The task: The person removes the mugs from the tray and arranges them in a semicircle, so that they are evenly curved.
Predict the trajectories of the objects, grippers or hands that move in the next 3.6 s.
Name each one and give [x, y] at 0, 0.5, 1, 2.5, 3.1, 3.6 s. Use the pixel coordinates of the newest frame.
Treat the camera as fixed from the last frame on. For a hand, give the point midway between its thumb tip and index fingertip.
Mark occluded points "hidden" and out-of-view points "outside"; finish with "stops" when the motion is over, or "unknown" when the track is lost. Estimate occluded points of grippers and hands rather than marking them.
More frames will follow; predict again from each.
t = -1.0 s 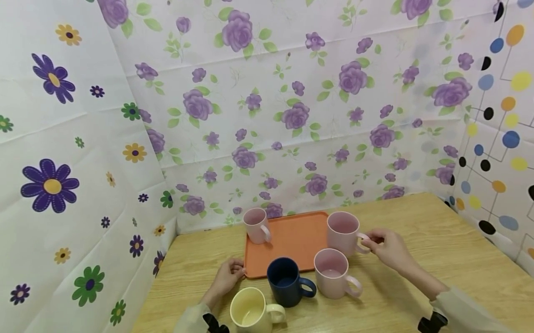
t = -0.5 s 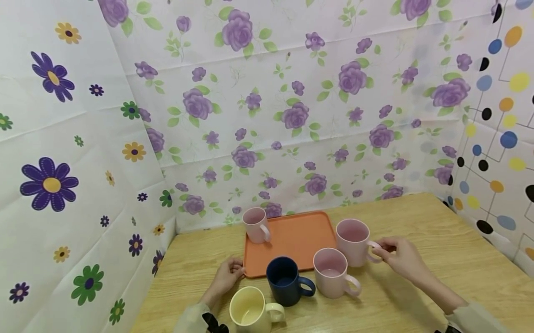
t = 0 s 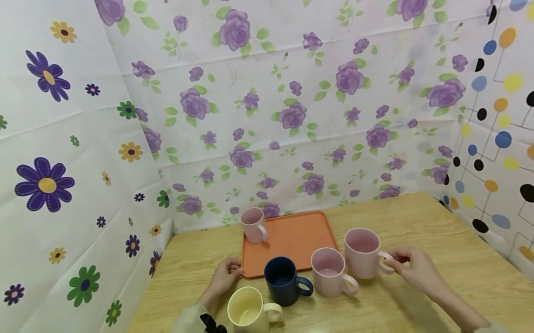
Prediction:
pink mug: [363, 253] [373, 267] [377, 282] [380, 289] stops
right hand: [376, 257] [388, 271] [396, 285] [396, 289] [373, 265] [327, 245]

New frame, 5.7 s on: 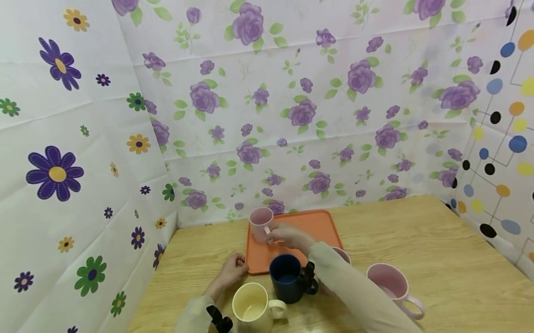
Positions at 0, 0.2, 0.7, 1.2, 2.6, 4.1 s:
pink mug: [262, 225] [264, 230] [268, 232] [277, 224] [289, 241] [337, 277]
right hand: [264, 240] [264, 241] [272, 240] [279, 234] [308, 248] [364, 280]

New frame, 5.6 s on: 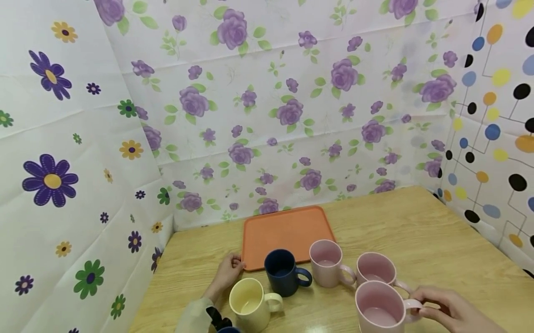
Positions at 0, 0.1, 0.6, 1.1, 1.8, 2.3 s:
pink mug: [380, 313] [386, 316] [398, 319] [414, 322] [423, 320] [418, 319]
right hand: [407, 304] [412, 306] [427, 319] [437, 317] [444, 315] [452, 328]

